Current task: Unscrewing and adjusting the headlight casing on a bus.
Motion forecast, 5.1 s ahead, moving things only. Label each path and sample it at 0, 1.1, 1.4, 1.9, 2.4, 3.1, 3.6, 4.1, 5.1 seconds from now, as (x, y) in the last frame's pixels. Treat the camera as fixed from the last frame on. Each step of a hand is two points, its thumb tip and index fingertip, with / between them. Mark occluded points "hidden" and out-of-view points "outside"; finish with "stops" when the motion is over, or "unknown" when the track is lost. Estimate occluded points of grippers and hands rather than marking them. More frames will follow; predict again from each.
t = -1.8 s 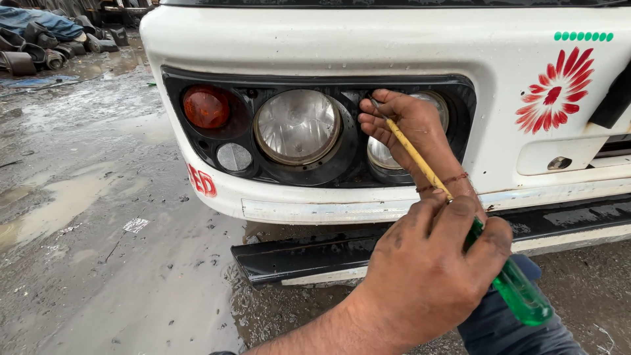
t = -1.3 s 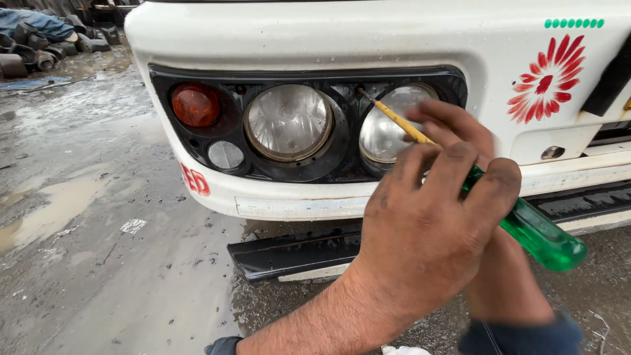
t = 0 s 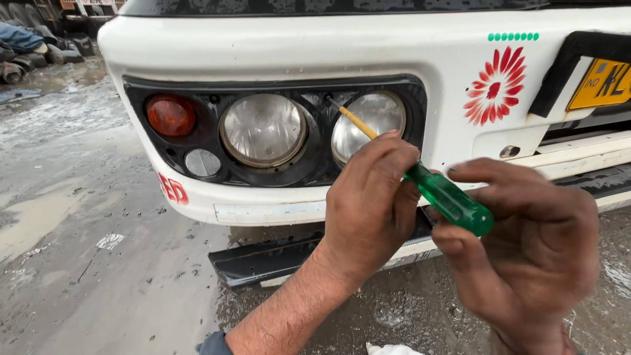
left hand: (416, 174)/(415, 148) (408, 170)/(421, 139) (411, 179)/(407, 141) (416, 178)/(418, 149) (406, 186)/(407, 148) (323, 115)/(315, 66) (343, 124)/(321, 59) (349, 144)/(323, 86) (341, 158)/(307, 134)
right hand: (453, 221)/(501, 184) (436, 225)/(465, 190) (438, 231)/(477, 198) (460, 237)/(495, 201) (454, 253)/(465, 232) (478, 231)/(511, 201) unknown

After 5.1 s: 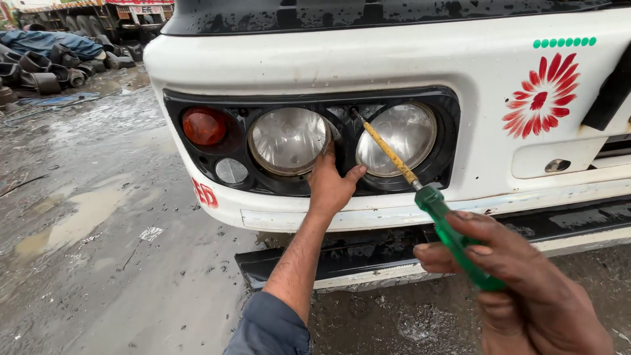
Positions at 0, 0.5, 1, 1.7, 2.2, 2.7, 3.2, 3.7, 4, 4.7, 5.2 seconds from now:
long screwdriver with green handle and yellow shaft: (426, 197) (425, 196) (438, 197) (431, 196) (437, 201) (434, 199) (420, 203) (434, 198) (446, 196) (429, 196) (420, 192)
left hand: (366, 167)/(333, 141) (367, 167)/(331, 141) (366, 168)/(331, 144) (368, 167)/(332, 142) (368, 167)/(333, 144) (367, 165)/(333, 141) (366, 169)/(330, 145) (374, 167)/(341, 141) (375, 165)/(340, 140) (409, 198)/(412, 157) (448, 211)/(461, 183)
right hand: (483, 276)/(487, 251) (467, 273)/(481, 249) (498, 242)/(481, 216) (477, 282)/(482, 250) (496, 263)/(492, 232) (473, 283)/(480, 255) (483, 286)/(502, 256) (458, 290)/(494, 263) (473, 287)/(502, 260) (468, 259)/(482, 242) (444, 268)/(466, 245)

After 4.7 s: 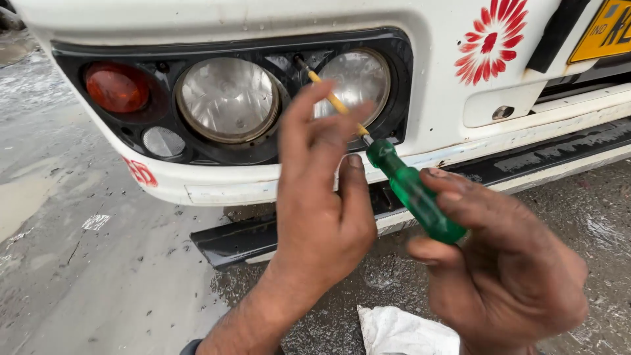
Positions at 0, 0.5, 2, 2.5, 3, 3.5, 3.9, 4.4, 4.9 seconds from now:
long screwdriver with green handle and yellow shaft: (379, 152) (369, 149) (383, 180) (382, 185) (392, 175) (381, 168) (384, 157) (397, 169) (392, 171)
left hand: (357, 156)/(357, 108) (400, 167)/(412, 132) (376, 166)/(396, 130) (374, 176)/(394, 133) (387, 166)/(407, 122) (361, 161)/(379, 120) (377, 163)/(385, 101) (391, 150)/(406, 111) (384, 160)/(393, 130)
right hand: (423, 217)/(437, 197) (399, 229)/(420, 202) (427, 239)/(440, 212) (401, 237)/(416, 212) (418, 232)/(430, 210) (424, 223)/(448, 190) (402, 228)/(436, 189) (440, 233)/(447, 205) (435, 235)/(445, 196)

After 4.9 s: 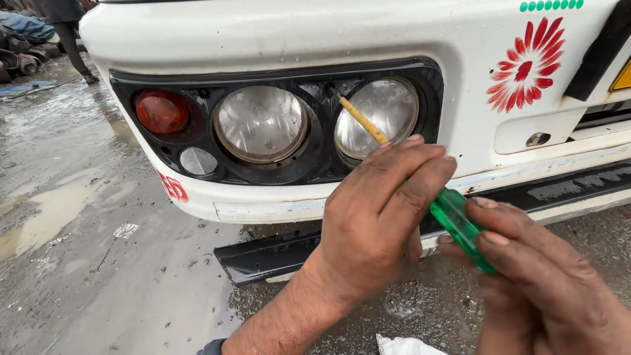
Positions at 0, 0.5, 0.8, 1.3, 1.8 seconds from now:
long screwdriver with green handle and yellow shaft: (440, 198) (433, 202) (436, 200) (448, 201) (427, 202)
left hand: (432, 186)/(448, 159) (441, 186)/(435, 161) (437, 191)/(452, 151) (458, 203)/(462, 171) (513, 196)/(470, 196)
right hand: (483, 267)/(494, 227) (459, 260)/(488, 226) (464, 258)/(498, 220) (470, 246)/(502, 226) (455, 272)/(484, 236)

